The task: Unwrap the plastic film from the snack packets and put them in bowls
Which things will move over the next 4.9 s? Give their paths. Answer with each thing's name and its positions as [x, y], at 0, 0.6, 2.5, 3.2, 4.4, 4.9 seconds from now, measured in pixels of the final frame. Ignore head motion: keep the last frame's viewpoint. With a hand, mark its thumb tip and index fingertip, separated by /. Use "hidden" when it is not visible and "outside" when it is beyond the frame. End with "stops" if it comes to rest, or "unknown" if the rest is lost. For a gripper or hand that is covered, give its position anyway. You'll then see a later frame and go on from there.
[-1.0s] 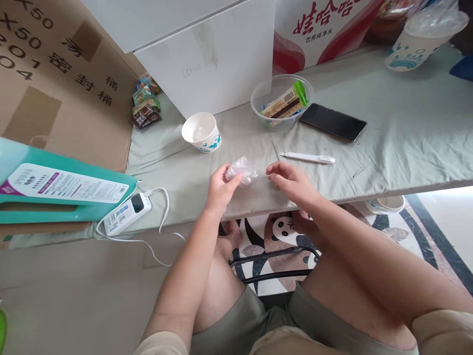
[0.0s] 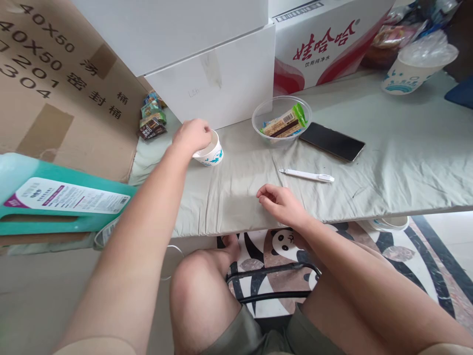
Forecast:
white craft knife: [307, 176] [307, 176] [307, 176] [307, 176] [261, 187] [264, 186]
bunch of dark brown snack packets: [152, 128] [152, 128] [165, 184] [177, 181] [240, 182] [249, 178]
clear plastic film: hidden hidden [163, 184] [184, 181] [240, 180] [249, 176]
left hand: [211, 142]/[211, 141] [240, 198]/[225, 204] [175, 186]/[165, 179] [178, 187]/[172, 174] [252, 193]/[233, 170] [257, 194]/[249, 184]
right hand: [261, 199]/[258, 201] [261, 200]/[260, 198] [160, 179]/[167, 180] [277, 180]/[272, 174] [254, 192]/[262, 196] [263, 191]/[274, 202]

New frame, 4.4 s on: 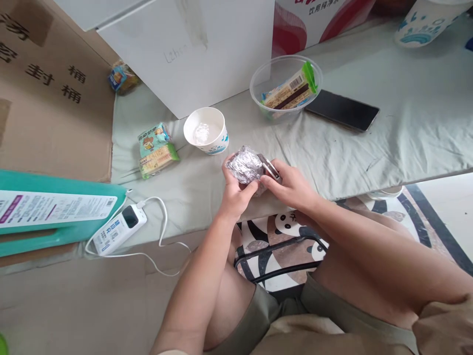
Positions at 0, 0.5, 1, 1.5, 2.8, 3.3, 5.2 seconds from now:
white craft knife: [271, 170] [280, 166] [280, 185] [296, 149] stops
bunch of dark brown snack packets: [245, 166] [258, 160] [227, 159] [249, 176] [256, 176] [258, 176] [353, 108]
clear plastic film: [245, 164] [254, 158] [223, 157] [251, 176] [246, 183] [239, 199] [253, 177]
left hand: [262, 177]/[233, 153] [265, 177]/[255, 167] [234, 164]/[210, 164] [254, 177]/[229, 158] [232, 179]/[234, 186] [229, 178]/[229, 185] [215, 166]/[214, 171]
right hand: [262, 176]/[271, 180] [272, 173]/[287, 184] [273, 188]/[283, 196] [293, 151]/[287, 145] [273, 179]/[266, 179] [263, 194]/[262, 194] [340, 105]/[341, 104]

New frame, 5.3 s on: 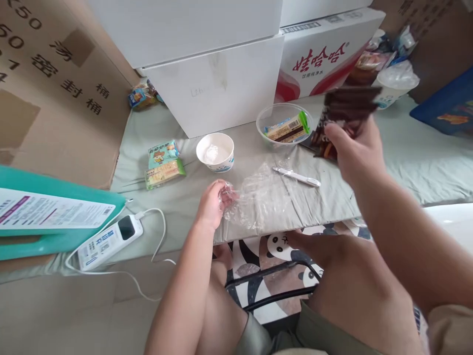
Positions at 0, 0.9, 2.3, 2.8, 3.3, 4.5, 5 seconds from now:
bunch of dark brown snack packets: [345, 120] [277, 117] [282, 118] stops
clear plastic film: [257, 198] [261, 199] [257, 211] [258, 200] [256, 197] [250, 190] [247, 183]
left hand: [228, 184]/[225, 188] [234, 182]/[230, 187] [231, 193]/[221, 184] [229, 185]/[225, 185] [218, 179]/[211, 179] [203, 185]/[213, 185] [222, 191]/[218, 183]
right hand: [320, 128]/[328, 117] [276, 129]/[282, 114] [284, 182]/[288, 185] [297, 164]/[293, 173] [284, 179]/[289, 179] [284, 183]/[274, 173] [282, 175]/[274, 168]

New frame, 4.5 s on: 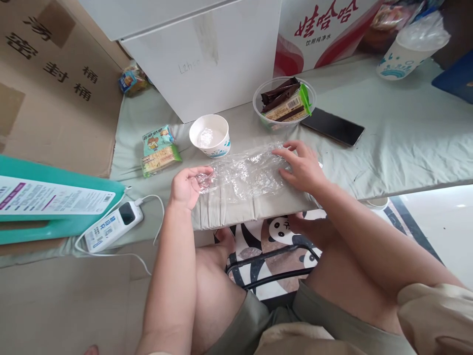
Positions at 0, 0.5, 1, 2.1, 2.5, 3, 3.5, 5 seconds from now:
clear plastic film: [245, 175] [242, 168] [244, 174] [250, 180] [244, 178] [228, 182] [258, 202] [260, 191]
left hand: [196, 170]/[207, 170] [216, 175]/[212, 168] [211, 177]/[209, 168] [209, 184]/[216, 171] [206, 180]/[210, 168] [198, 180]/[197, 170] [218, 175]/[216, 161] [254, 192]/[257, 182]
right hand: [282, 167]/[271, 156] [280, 159]/[272, 151] [287, 153]/[282, 157] [296, 161]/[288, 162] [308, 153]/[295, 153] [305, 151]/[299, 144] [261, 200]/[266, 200] [268, 189]/[265, 180]

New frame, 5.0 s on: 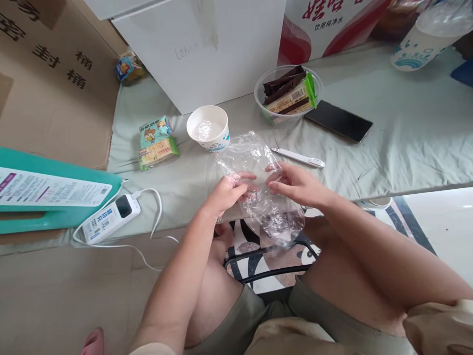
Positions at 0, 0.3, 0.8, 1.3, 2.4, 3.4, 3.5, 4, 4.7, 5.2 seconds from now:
clear plastic film: [259, 187] [251, 178] [253, 188] [250, 170] [263, 171] [205, 134] [205, 133] [204, 130] [202, 125] [202, 125]
bunch of teal and pink snack packets: [155, 130] [155, 130] [155, 130] [155, 130] [155, 130] [155, 130] [155, 130] [152, 133] [267, 168] [239, 156]
clear plastic film: [155, 130] [155, 130] [155, 130] [155, 130] [155, 130] [155, 130] [155, 130] [152, 133] [266, 168] [237, 154]
left hand: [253, 188]/[256, 178] [246, 192]/[247, 180] [226, 187]/[240, 177] [247, 174]/[244, 174] [263, 176]/[258, 163] [196, 162]/[195, 167] [191, 162]/[189, 167] [189, 161]/[184, 166] [237, 187]/[239, 163] [245, 161]/[233, 153]
right hand: [267, 185]/[264, 176] [269, 180]/[260, 177] [279, 158]/[274, 149] [265, 173]/[264, 167] [264, 174]/[273, 174] [213, 136]/[208, 135] [199, 131]/[198, 128] [161, 144]/[149, 126] [267, 170]/[254, 172] [291, 157]/[290, 147]

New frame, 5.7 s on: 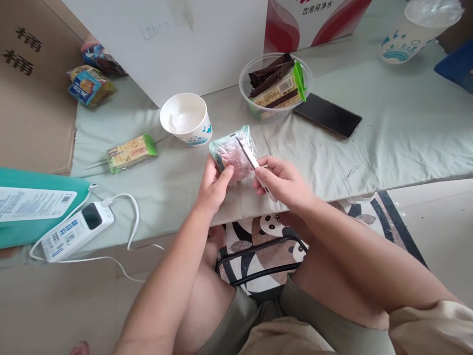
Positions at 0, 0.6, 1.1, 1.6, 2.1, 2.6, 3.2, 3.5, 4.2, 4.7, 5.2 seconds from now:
white craft knife: [253, 163] [278, 154] [289, 162] stops
bunch of teal and pink snack packets: [234, 155] [231, 167] [235, 173] [234, 171] [243, 167] [243, 171] [239, 171] [243, 179] [265, 168] [323, 20] [291, 35]
clear plastic film: [234, 155] [231, 167] [234, 173] [226, 173] [237, 167] [238, 191] [240, 202] [241, 203] [230, 186] [244, 185] [248, 192]
left hand: [235, 164]/[227, 152] [229, 173]/[219, 167] [232, 179]/[225, 171] [186, 172]/[184, 166] [216, 180]/[219, 179] [229, 217]/[229, 217] [206, 162]/[203, 172] [205, 158]/[200, 169] [193, 164]/[198, 169] [201, 163]/[201, 173] [207, 163]/[207, 173]
right hand: [250, 169]/[252, 175] [278, 158]/[279, 157] [247, 182]/[246, 171] [284, 162]/[281, 167] [263, 174]/[260, 170] [265, 188]/[267, 193] [255, 187]/[242, 171] [249, 184]/[237, 165] [265, 180]/[272, 158] [306, 48]/[335, 21] [290, 46]/[296, 47]

